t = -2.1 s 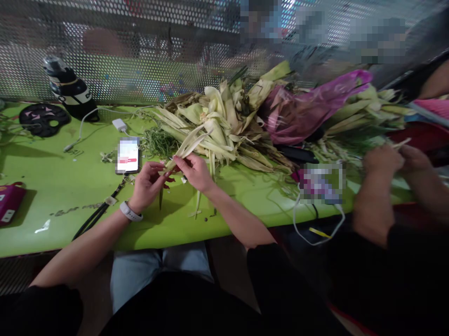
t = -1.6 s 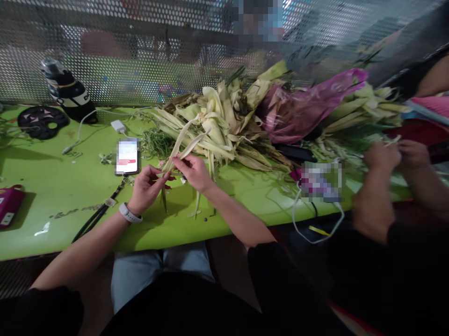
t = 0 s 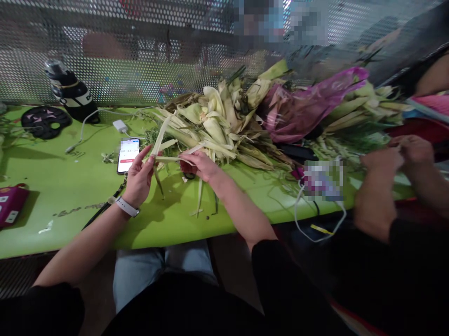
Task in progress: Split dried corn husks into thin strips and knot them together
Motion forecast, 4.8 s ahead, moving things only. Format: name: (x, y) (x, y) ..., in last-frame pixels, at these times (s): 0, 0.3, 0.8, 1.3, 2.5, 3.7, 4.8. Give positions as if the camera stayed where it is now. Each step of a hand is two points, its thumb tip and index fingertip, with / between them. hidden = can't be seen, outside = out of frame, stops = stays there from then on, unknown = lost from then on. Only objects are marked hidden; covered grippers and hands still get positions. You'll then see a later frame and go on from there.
pale green corn husk strips: (156, 158) (148, 156) (167, 158) (172, 172) (171, 162) (172, 163) (168, 171)
left hand: (154, 159)/(152, 146) (147, 155)/(141, 141) (163, 164)/(159, 151) (175, 177)/(175, 176) (168, 168)/(168, 167) (168, 170)/(168, 169) (169, 174)/(172, 174)
right hand: (178, 157)/(178, 159) (165, 179)/(166, 186) (188, 149)/(183, 168) (172, 163)/(171, 162) (181, 156)/(188, 129) (169, 170)/(173, 170) (169, 172)/(170, 176)

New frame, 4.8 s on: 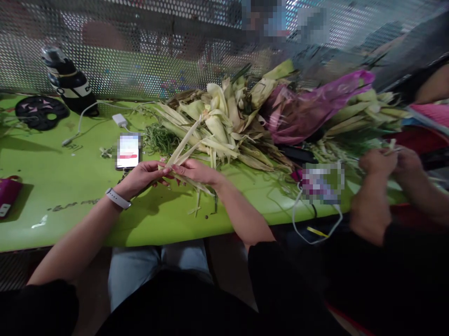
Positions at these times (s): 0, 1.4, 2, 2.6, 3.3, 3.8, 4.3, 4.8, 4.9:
left hand: (169, 171)/(172, 171) (168, 168)/(167, 168) (159, 159)/(155, 161) (172, 173)/(169, 177) (169, 170)/(166, 172) (167, 166)/(161, 173) (172, 173)/(161, 169) stops
right hand: (169, 170)/(170, 173) (167, 171)/(165, 165) (166, 169)/(169, 177) (176, 158)/(177, 160) (175, 168)/(173, 156) (177, 164)/(171, 158) (171, 164)/(167, 153) (176, 160)/(175, 165) (175, 160)/(175, 165)

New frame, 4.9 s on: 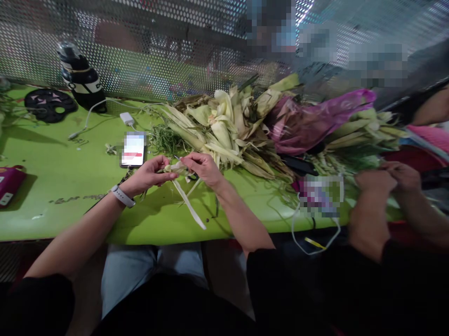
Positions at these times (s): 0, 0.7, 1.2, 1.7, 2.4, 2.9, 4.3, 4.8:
pale green corn husk strips: (175, 170) (171, 175) (171, 182) (173, 178) (172, 174) (174, 165) (167, 163) (165, 162)
left hand: (177, 177)/(168, 169) (178, 180)/(172, 174) (177, 190)/(175, 184) (179, 185)/(176, 179) (179, 181)/(176, 173) (175, 172)/(169, 164) (174, 168)/(169, 152) (171, 165)/(167, 150)
right hand: (182, 160)/(181, 165) (179, 170)/(177, 169) (177, 178)/(176, 176) (173, 175)/(175, 175) (170, 173)/(171, 171) (185, 154)/(186, 157) (170, 176)/(172, 180) (167, 182)/(170, 184)

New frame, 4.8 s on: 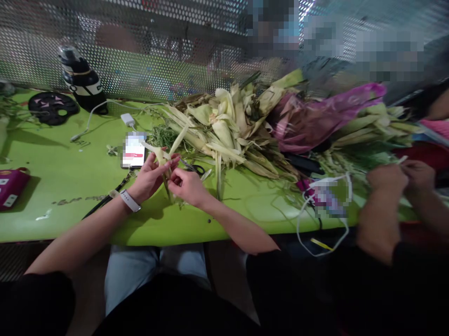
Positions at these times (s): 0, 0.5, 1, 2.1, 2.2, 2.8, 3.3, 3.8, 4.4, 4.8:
pale green corn husk strips: (165, 162) (159, 161) (172, 167) (170, 164) (169, 163) (175, 167) (173, 169) (176, 175) (178, 165) (184, 162)
left hand: (171, 165)/(167, 151) (163, 157)/(161, 143) (178, 180)/(177, 147) (167, 158)/(169, 164) (168, 159)/(169, 164) (170, 159)/(177, 168) (178, 176)/(178, 176) (183, 187)/(178, 188) (176, 168)/(174, 173) (180, 173)/(175, 180)
right hand: (168, 182)/(171, 184) (164, 207)/(169, 206) (178, 160)/(171, 163) (175, 162)/(168, 155) (175, 161)/(167, 155) (186, 153)/(178, 149) (180, 158)/(174, 166) (175, 162)/(170, 170) (176, 162)/(176, 162) (183, 155)/(184, 156)

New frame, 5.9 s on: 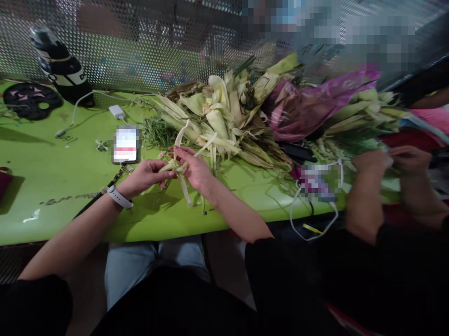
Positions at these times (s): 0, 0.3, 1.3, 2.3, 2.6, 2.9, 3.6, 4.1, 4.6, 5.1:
pale green corn husk strips: (175, 166) (166, 155) (167, 157) (164, 156) (166, 157) (169, 161) (158, 152) (152, 151) (161, 155) (157, 153)
left hand: (177, 175)/(174, 177) (167, 160)/(165, 157) (162, 153)/(162, 165) (154, 147)/(161, 156) (171, 162)/(167, 172) (172, 165)/(169, 174) (156, 148)/(164, 151) (149, 144)/(156, 142) (167, 160)/(164, 154) (161, 151)/(157, 159)

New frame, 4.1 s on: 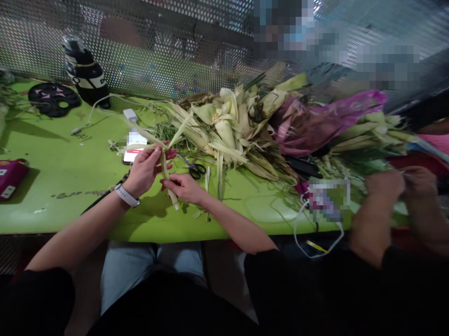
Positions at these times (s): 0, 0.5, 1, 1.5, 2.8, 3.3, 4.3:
pale green corn husk strips: (164, 153) (172, 158) (168, 156) (172, 158) (176, 160) (178, 162) (184, 167)
left hand: (162, 147)/(168, 145) (177, 164)/(175, 157) (173, 154)/(168, 162) (172, 153)/(170, 164) (174, 160)/(167, 162) (178, 161)/(176, 172) (180, 167)/(174, 178)
right hand: (161, 183)/(165, 190) (177, 165)/(179, 157) (176, 168)/(175, 167) (176, 167)/(177, 174) (183, 169)/(188, 178) (180, 159)/(173, 159) (185, 154)/(183, 158)

